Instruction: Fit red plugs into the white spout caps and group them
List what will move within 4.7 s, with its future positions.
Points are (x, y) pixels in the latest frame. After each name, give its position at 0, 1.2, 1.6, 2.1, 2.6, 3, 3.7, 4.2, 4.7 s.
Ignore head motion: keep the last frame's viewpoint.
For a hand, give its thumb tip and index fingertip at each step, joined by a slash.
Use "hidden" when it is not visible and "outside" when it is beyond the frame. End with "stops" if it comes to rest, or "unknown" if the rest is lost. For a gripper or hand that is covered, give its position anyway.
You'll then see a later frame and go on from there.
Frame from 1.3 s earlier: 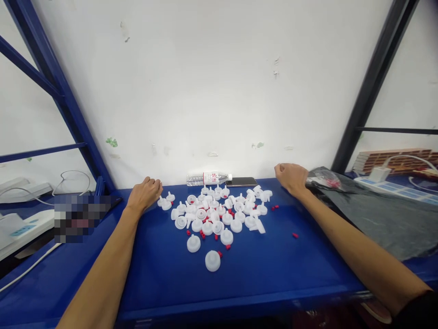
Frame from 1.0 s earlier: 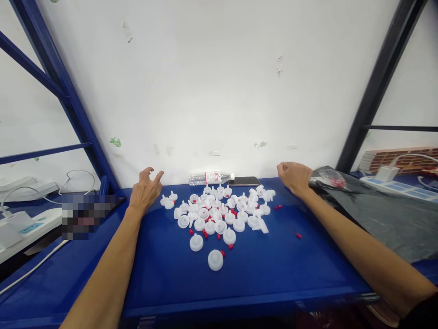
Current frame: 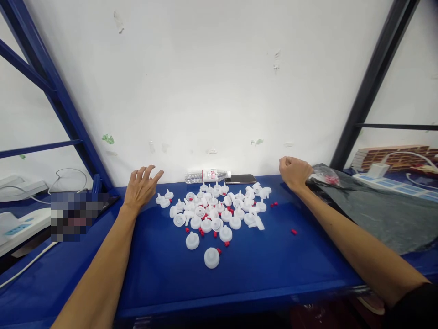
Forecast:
white spout cap: (265, 192) (265, 192) (265, 192) (265, 192) (265, 192) (265, 192) (268, 182) hidden hidden
left hand: (153, 181)/(163, 173) (152, 182)/(161, 171) (151, 181)/(160, 170) (150, 183)/(161, 169) (153, 183)/(152, 177) (152, 190)/(148, 186) (148, 180)/(142, 175) (148, 179)/(146, 168) (152, 184)/(148, 179)
right hand: (286, 160)/(285, 169) (286, 157)/(284, 168) (287, 157)/(286, 168) (286, 157)/(284, 168) (270, 164)/(274, 174) (262, 178)/(267, 185) (267, 182)/(269, 185) (266, 174)/(269, 177) (264, 174)/(269, 177)

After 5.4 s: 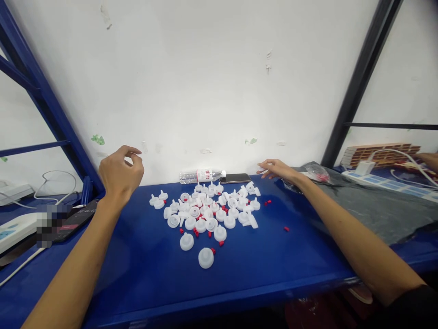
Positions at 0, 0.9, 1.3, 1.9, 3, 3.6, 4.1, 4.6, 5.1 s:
white spout cap: hidden (234, 267) (213, 273) (211, 279) (212, 278) (212, 278) (215, 270) (215, 270) (129, 238)
small red plug: (181, 231) (181, 231) (181, 231) (181, 231) (181, 231) (190, 247) (204, 271) (207, 267) (126, 230)
right hand: (256, 164)/(261, 169) (217, 306)/(224, 272) (190, 309)/(203, 275) (192, 306)/(200, 282) (195, 299)/(202, 281) (196, 297)/(203, 281) (200, 289)/(201, 242) (201, 286)/(202, 247) (218, 252)/(213, 245)

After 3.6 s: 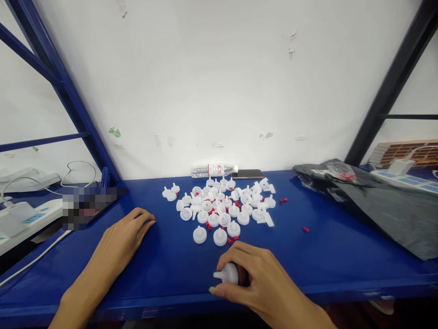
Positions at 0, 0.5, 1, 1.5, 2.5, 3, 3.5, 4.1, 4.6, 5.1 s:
white spout cap: (229, 274) (234, 267) (234, 267) (145, 227) (143, 223) stops
white spout cap: (200, 235) (200, 235) (200, 235) (200, 235) (200, 235) (201, 241) (222, 265) (224, 266) (206, 259) (140, 235)
small red plug: (203, 240) (219, 265) (222, 262) (141, 220) (139, 217) stops
small red plug: (229, 241) (229, 241) (229, 241) (229, 241) (231, 244) (233, 246) (228, 261) (226, 258) (173, 241) (134, 228)
left hand: (156, 221)/(157, 222) (221, 263)/(225, 267) (225, 264)/(230, 265) (142, 219)/(145, 216) (188, 231)/(183, 219) (201, 247)/(201, 234) (219, 271)/(226, 255) (216, 270)/(225, 242) (201, 252)/(207, 254) (138, 224)/(141, 225)
right hand: (212, 292)/(218, 276) (216, 284)/(215, 237) (217, 282)/(217, 241) (235, 248)/(229, 240) (234, 249)/(229, 251) (232, 249)/(230, 247) (228, 264)/(222, 263) (226, 263)/(217, 257) (230, 268)/(217, 250) (227, 262)/(215, 230)

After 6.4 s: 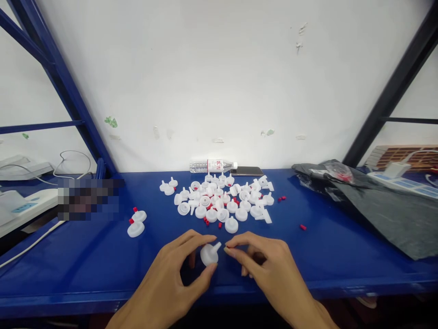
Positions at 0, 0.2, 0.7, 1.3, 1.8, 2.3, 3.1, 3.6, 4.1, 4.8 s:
white spout cap: (209, 254) (214, 262) (217, 260) (221, 264) (200, 250) (128, 226) (123, 229) stops
white spout cap: (231, 225) (231, 225) (231, 225) (231, 225) (231, 225) (231, 227) (214, 248) (202, 242) (209, 251) (211, 253)
small red plug: hidden (228, 250) (226, 256) (223, 255) (166, 235) (123, 220) (119, 222) stops
left hand: (211, 261)/(216, 238) (214, 271)/(216, 234) (215, 270)/(219, 248) (216, 272)/(224, 251) (199, 244)/(202, 246) (139, 217)/(139, 223) (214, 258)/(215, 238) (204, 246)/(207, 235) (208, 259)/(217, 243) (210, 265)/(220, 233)
right hand: (230, 247)/(228, 250) (231, 249)/(224, 249) (227, 257)/(224, 257) (221, 260)/(212, 245) (226, 255)/(221, 234) (236, 240)/(224, 219) (231, 234)/(218, 224) (226, 234)/(223, 236) (218, 238)/(216, 244) (220, 240)/(214, 245)

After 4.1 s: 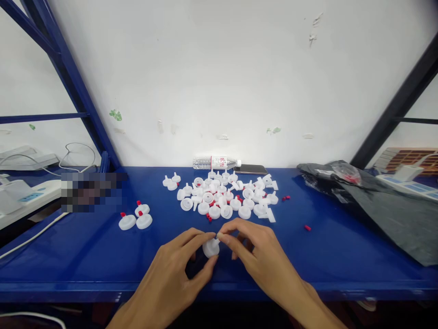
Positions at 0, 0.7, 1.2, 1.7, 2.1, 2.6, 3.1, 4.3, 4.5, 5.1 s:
white spout cap: (211, 247) (214, 250) (212, 247) (191, 232) (162, 222) (159, 225) (156, 225) stops
white spout cap: (227, 211) (227, 211) (227, 211) (227, 211) (227, 211) (227, 222) (220, 239) (173, 239) (174, 242) (186, 251)
small red plug: hidden hidden (222, 237) (194, 222) (160, 214) (155, 218) stops
small red plug: (210, 219) (210, 219) (210, 219) (210, 219) (210, 219) (210, 219) (210, 219) (210, 224) (210, 227) (207, 239)
left hand: (211, 255)/(220, 239) (213, 262)/(224, 229) (212, 257)/(221, 229) (190, 236)/(193, 220) (164, 220)/(162, 217) (160, 216)/(160, 208) (211, 253)/(214, 241) (176, 215)/(182, 237) (177, 215)/(182, 239) (201, 235)/(197, 260)
right hand: (222, 235)/(219, 241) (223, 236)/(217, 242) (218, 245)/(218, 253) (226, 238)/(217, 242) (232, 230)/(223, 221) (231, 232)/(220, 214) (218, 249)/(215, 226) (218, 231)/(213, 224) (219, 231)/(217, 232) (221, 234)/(207, 228)

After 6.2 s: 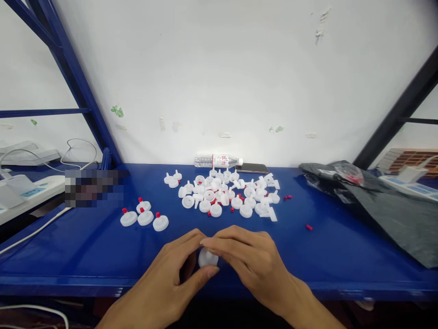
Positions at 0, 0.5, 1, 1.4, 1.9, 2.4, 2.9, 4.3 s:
white spout cap: (208, 258) (210, 244) (207, 242) (206, 241) (163, 230) (149, 223) stops
white spout cap: (216, 210) (216, 210) (216, 210) (216, 210) (216, 210) (213, 212) (200, 236) (185, 236)
small red plug: (207, 239) (207, 233) (206, 233) (206, 234) (174, 224) (144, 216) stops
left hand: (215, 265)/(216, 263) (214, 253)/(212, 227) (210, 245)/(212, 242) (208, 246)/(210, 232) (159, 226)/(162, 220) (145, 216)/(148, 212) (184, 236)/(184, 220) (192, 235)/(194, 215)
right hand: (219, 249)/(201, 245) (217, 239)/(211, 220) (224, 231)/(218, 218) (223, 231)/(216, 220) (226, 227)/(217, 218) (228, 231)/(212, 208) (235, 244)/(198, 224) (223, 230)/(216, 221)

